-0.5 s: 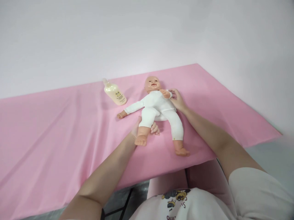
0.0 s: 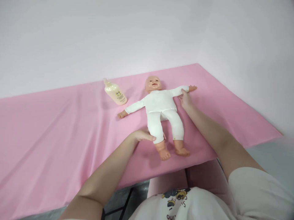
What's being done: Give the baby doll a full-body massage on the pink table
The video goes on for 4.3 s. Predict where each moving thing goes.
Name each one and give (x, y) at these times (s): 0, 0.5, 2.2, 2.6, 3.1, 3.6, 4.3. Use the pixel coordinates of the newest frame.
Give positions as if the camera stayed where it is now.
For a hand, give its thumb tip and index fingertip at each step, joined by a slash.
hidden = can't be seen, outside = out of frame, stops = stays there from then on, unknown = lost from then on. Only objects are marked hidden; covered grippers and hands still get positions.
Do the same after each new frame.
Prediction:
left hand: (155, 141)/(164, 140) (142, 121)/(152, 133) (155, 138)/(165, 137) (142, 119)/(153, 134) (139, 110)/(147, 126) (148, 118)/(159, 130) (156, 120)/(161, 121)
right hand: (181, 89)/(182, 86) (178, 87)/(184, 80) unknown

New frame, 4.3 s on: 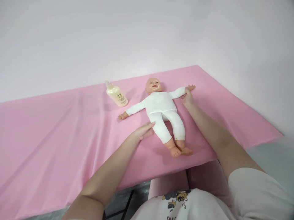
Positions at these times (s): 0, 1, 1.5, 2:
left hand: (156, 122)/(162, 122) (162, 94)/(162, 95) (182, 90)/(180, 93) (184, 93)/(181, 94)
right hand: (185, 88)/(184, 86) (179, 89)/(179, 86) (173, 92)/(171, 94) (172, 93)/(169, 94)

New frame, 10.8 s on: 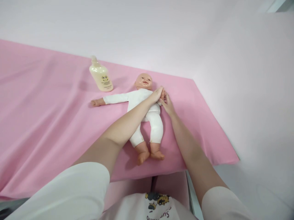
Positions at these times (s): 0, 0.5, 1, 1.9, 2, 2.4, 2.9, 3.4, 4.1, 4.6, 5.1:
left hand: (164, 85)/(164, 94) (170, 94)/(171, 93) (169, 98)/(172, 89) (169, 93)/(169, 92) (169, 94)/(168, 91) (169, 96)/(168, 89) (168, 96)/(166, 92) (166, 83)/(163, 94) (167, 99)/(167, 94) (169, 91)/(168, 94) (170, 96)/(172, 95)
right hand: (158, 98)/(162, 89) (168, 94)/(166, 91) (169, 94)/(170, 89) (164, 95)/(162, 91) (166, 95)/(162, 92) (167, 95)/(162, 95) (161, 98)/(160, 94) (158, 100)/(159, 99) (156, 100)/(158, 93) stops

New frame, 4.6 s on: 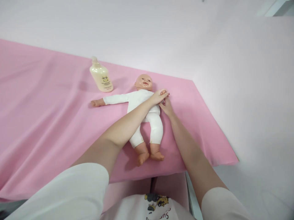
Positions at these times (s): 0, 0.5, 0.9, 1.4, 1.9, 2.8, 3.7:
left hand: (169, 92)/(168, 95) (170, 97)/(172, 96) (171, 99)/(169, 99) (172, 99)/(174, 91) (172, 99)/(175, 90) (168, 101)/(171, 94) (166, 104)/(169, 99)

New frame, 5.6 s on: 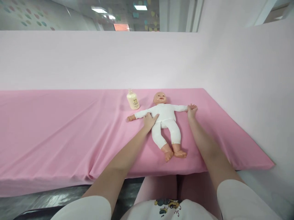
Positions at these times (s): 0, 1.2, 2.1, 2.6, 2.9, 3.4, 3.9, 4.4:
left hand: (158, 115)/(152, 114) (159, 115)/(149, 107) (164, 119)/(162, 117) (162, 115)/(162, 114) (163, 115)/(161, 115) (163, 115)/(161, 116) (164, 117)/(161, 116) (156, 112)/(161, 116)
right hand: (188, 104)/(193, 104) (176, 108)/(180, 100) (157, 121)/(155, 118) (159, 115)/(163, 116) (159, 116)/(162, 117) (159, 116)/(162, 117) (158, 117)/(162, 117) (160, 113)/(162, 117)

